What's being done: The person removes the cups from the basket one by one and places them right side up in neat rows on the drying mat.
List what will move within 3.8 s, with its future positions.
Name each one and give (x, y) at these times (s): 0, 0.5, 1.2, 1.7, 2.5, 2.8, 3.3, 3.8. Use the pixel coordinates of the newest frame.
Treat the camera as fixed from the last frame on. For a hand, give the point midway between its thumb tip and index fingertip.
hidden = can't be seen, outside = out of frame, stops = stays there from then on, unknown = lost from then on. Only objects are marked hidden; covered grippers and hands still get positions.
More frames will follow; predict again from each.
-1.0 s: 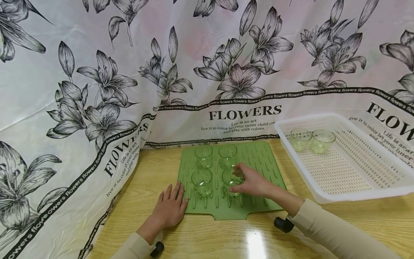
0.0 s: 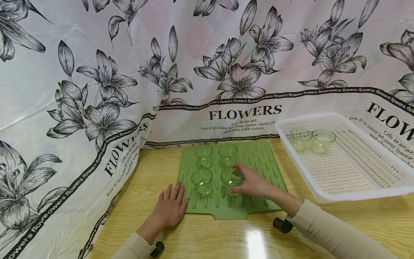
right hand: (233, 177) (242, 172) (259, 167) (274, 160) (299, 152) (306, 148) (318, 141) (327, 133)

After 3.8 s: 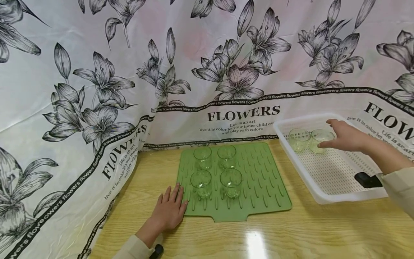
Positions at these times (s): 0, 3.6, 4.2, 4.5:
clear green glass cup: (320, 141) hidden (324, 133) (321, 131)

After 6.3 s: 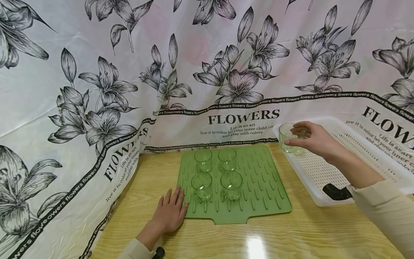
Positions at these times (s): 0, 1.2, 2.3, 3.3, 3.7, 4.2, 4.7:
clear green glass cup: (290, 137) (272, 142) (262, 142) (257, 147) (257, 151) (255, 157) (255, 157)
right hand: (291, 133) (273, 140) (263, 140) (259, 142) (258, 147) (256, 151) (256, 151)

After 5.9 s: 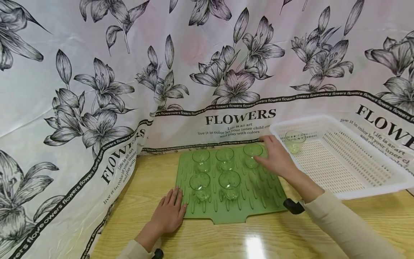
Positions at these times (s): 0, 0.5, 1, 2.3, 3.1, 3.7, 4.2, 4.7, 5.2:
right hand: (260, 147) (272, 147) (287, 140) (303, 130) (298, 137) (297, 139) (296, 139) (296, 137) (295, 135)

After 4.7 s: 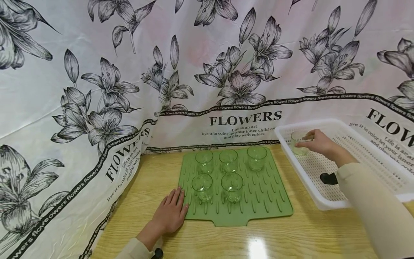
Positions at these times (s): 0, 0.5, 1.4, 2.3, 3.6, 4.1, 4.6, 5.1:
clear green glass cup: (300, 142) (300, 144) (299, 141) (301, 137) (279, 150) (268, 158) (263, 170) (263, 177)
right hand: (302, 140) (301, 138) (299, 136) (302, 133) (279, 148) (268, 156) (262, 167) (263, 172)

